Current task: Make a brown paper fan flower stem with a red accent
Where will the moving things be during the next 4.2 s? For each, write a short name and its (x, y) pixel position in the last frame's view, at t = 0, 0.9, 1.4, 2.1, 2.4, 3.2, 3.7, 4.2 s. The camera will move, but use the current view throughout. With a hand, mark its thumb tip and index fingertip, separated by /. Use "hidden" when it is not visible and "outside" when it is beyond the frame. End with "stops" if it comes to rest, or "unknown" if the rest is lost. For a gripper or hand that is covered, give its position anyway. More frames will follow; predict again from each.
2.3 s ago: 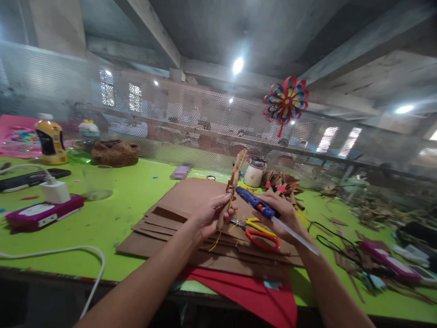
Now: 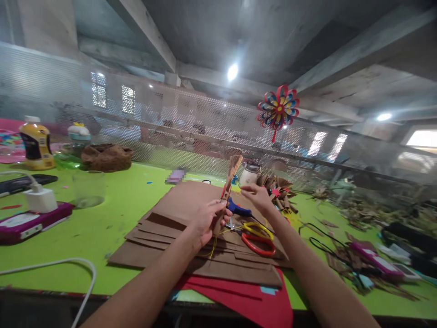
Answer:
brown folded paper fan with red band: (226, 194) (240, 199) (236, 197) (236, 197) (236, 197) (229, 194) (230, 192) (228, 190)
left hand: (227, 203)/(227, 206) (238, 211)/(238, 215) (237, 210)/(235, 212) (237, 208)/(235, 211) (238, 208)/(235, 212) (232, 206)/(230, 209) (231, 206)/(231, 208) (227, 200)/(229, 205)
right hand: (243, 193)/(240, 191) (255, 185)/(257, 189) (253, 186)/(257, 185) (246, 196)/(248, 193) (246, 198)/(247, 195) (236, 207)/(233, 204) (235, 208)/(232, 203) (239, 212)/(230, 200)

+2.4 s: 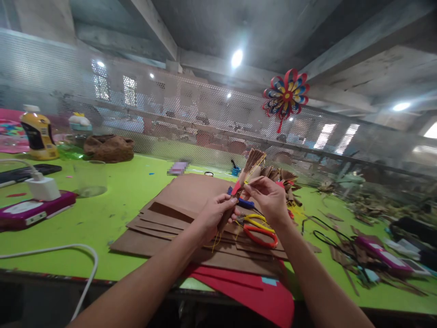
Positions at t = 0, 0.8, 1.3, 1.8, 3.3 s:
brown folded paper fan with red band: (237, 189) (230, 185) stops
left hand: (239, 200)/(236, 204) (233, 198)/(231, 200) (232, 198)/(232, 200) (228, 191)/(229, 196) (229, 193)/(229, 197)
right hand: (248, 189)/(249, 187) (237, 199)/(234, 195) (236, 199)/(233, 194) (240, 204)/(231, 192) (241, 201)/(232, 191)

